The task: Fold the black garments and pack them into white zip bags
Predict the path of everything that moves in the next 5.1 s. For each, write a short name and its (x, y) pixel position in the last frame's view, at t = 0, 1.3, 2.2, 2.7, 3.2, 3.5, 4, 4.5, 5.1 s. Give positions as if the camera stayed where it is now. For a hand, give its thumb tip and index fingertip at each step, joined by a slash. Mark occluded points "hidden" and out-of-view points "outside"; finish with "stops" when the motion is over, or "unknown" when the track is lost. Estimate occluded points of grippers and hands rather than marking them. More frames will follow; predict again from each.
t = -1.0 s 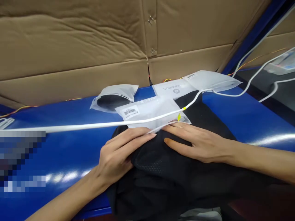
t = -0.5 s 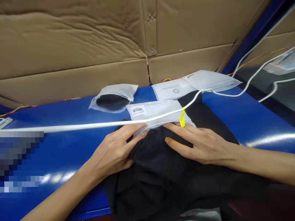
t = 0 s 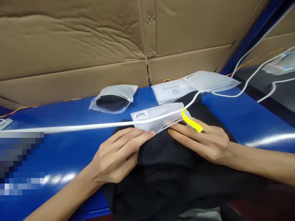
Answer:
white zip bag with barcode label: (159, 118) (159, 127) (153, 130) (150, 126) (150, 124) (147, 119) (134, 111) (111, 88) (114, 83)
folded black garment: (164, 147) (159, 140) (155, 140) (155, 136) (151, 134) (147, 130) (136, 120) (114, 98) (114, 90)
left hand: (135, 147)/(156, 138) (144, 161)/(162, 162) unknown
right hand: (187, 134)/(172, 133) (186, 132)/(168, 128) (177, 139)/(166, 140) (177, 142)/(168, 144) (174, 149)/(163, 148) (174, 156)/(160, 155) (177, 155)/(167, 154) (176, 148)/(165, 147) (175, 148)/(165, 146)

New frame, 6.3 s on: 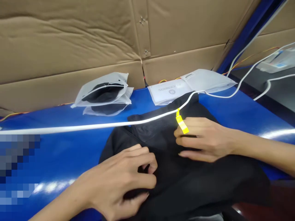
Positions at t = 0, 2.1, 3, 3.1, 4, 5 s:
black garment with orange logo: (171, 171) (162, 167) (164, 159) (164, 158) (160, 144) (168, 152)
left hand: (144, 194)/(143, 195) (120, 154)/(116, 154) (129, 136)/(124, 137) (129, 134)/(124, 137) (126, 123)/(122, 124) (123, 132)/(120, 125)
right hand: (181, 158)/(181, 148) (200, 151)/(195, 150) (190, 125)/(190, 121) (190, 124)/(191, 122) (183, 108)/(177, 107) (191, 113)/(193, 114)

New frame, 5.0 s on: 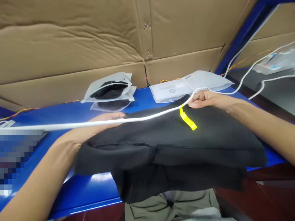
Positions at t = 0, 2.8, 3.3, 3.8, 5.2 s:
black garment with orange logo: (166, 138) (140, 142) (146, 146) (154, 139) (161, 126)
left hand: (127, 123)/(124, 118) (123, 120)/(116, 135) unknown
right hand: (187, 107)/(189, 109) (162, 130)/(184, 128) (166, 118)/(169, 121) (168, 126)/(171, 111) (171, 117)/(172, 108)

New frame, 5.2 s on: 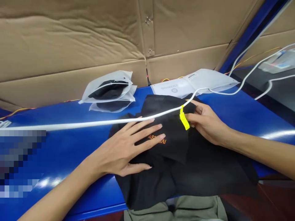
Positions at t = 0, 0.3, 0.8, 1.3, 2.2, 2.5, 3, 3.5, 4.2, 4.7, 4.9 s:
black garment with orange logo: (165, 129) (166, 127) (169, 134) (165, 139) (163, 135) (162, 137) (163, 138) (162, 136) (160, 146) (161, 145) (160, 142)
white zip bag with printed logo: (172, 88) (172, 88) (172, 88) (172, 88) (172, 88) (172, 88) (172, 92) (172, 89) (149, 118) (154, 107) (154, 107)
left hand: (151, 168)/(165, 139) (153, 160)/(168, 142) (153, 148)/(162, 147) (157, 151)/(154, 148) (149, 142)/(159, 138) (149, 142)/(160, 140) (150, 145)/(163, 140) (145, 140)/(161, 136) (155, 166)/(168, 160) (149, 149)/(162, 137) (152, 144)/(155, 130)
right hand: (177, 119)/(177, 109) (172, 126)/(173, 107) (180, 141)/(165, 127) (179, 143)/(160, 136) (180, 112)/(171, 102) (182, 103)/(177, 99) (186, 99)/(182, 97) (190, 90)/(187, 90) (181, 115)/(172, 118) (196, 174)/(164, 137) (174, 146)/(159, 136)

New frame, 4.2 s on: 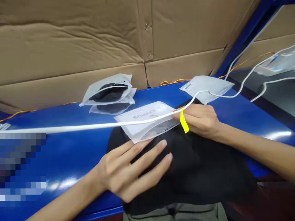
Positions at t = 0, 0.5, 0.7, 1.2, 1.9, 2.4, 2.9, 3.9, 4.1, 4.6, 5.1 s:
black garment with orange logo: (159, 147) (160, 146) (159, 144) (155, 143) (156, 155) (153, 159) (155, 163) (151, 158) (153, 155) (158, 153) (158, 149)
white zip bag with printed logo: (148, 120) (153, 109) (153, 109) (154, 109) (153, 110) (155, 115) (148, 117) (157, 118) (157, 116) (152, 116) (148, 122)
left hand: (155, 167)/(167, 161) (149, 150)/(161, 138) (151, 146)/(154, 132) (131, 131)/(143, 120) (139, 129)/(142, 121) (132, 127)/(134, 130) (137, 135)/(143, 136) (142, 142)/(153, 124) (143, 143)/(155, 125) (151, 150)/(161, 129) (138, 151)/(168, 137)
right hand: (180, 117)/(170, 120) (193, 174)/(162, 139) (172, 148)/(158, 138) (180, 143)/(168, 143) (177, 159)/(178, 168) (171, 158)/(171, 161) (170, 162)/(168, 161) (170, 149)/(166, 151) (174, 137)/(166, 137) (178, 134)/(162, 131) (175, 129)/(166, 124)

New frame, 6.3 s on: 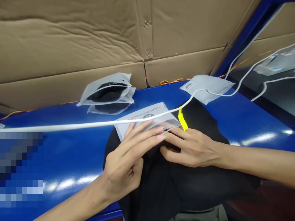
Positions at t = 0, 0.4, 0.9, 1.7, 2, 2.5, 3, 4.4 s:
black garment with orange logo: (151, 139) (150, 139) (150, 141) (147, 128) (145, 129) (140, 129) (123, 131) (92, 142)
white zip bag with printed logo: (147, 123) (145, 125) (143, 128) (134, 120) (132, 120) (124, 123) (112, 124) (79, 137)
left hand: (135, 150)/(165, 140) (140, 157)/(163, 157) (136, 156)/(156, 154) (135, 139)/(147, 127) (121, 142)/(142, 127) (134, 137)/(139, 122) (108, 135)/(125, 115) (167, 201)/(177, 152)
right hand: (167, 145)/(161, 148) (169, 138)/(156, 137) (170, 133)/(163, 131) (171, 138)/(161, 139) (166, 141)/(160, 138) (167, 141)/(159, 138) (167, 141)/(160, 138) (168, 139)/(172, 141)

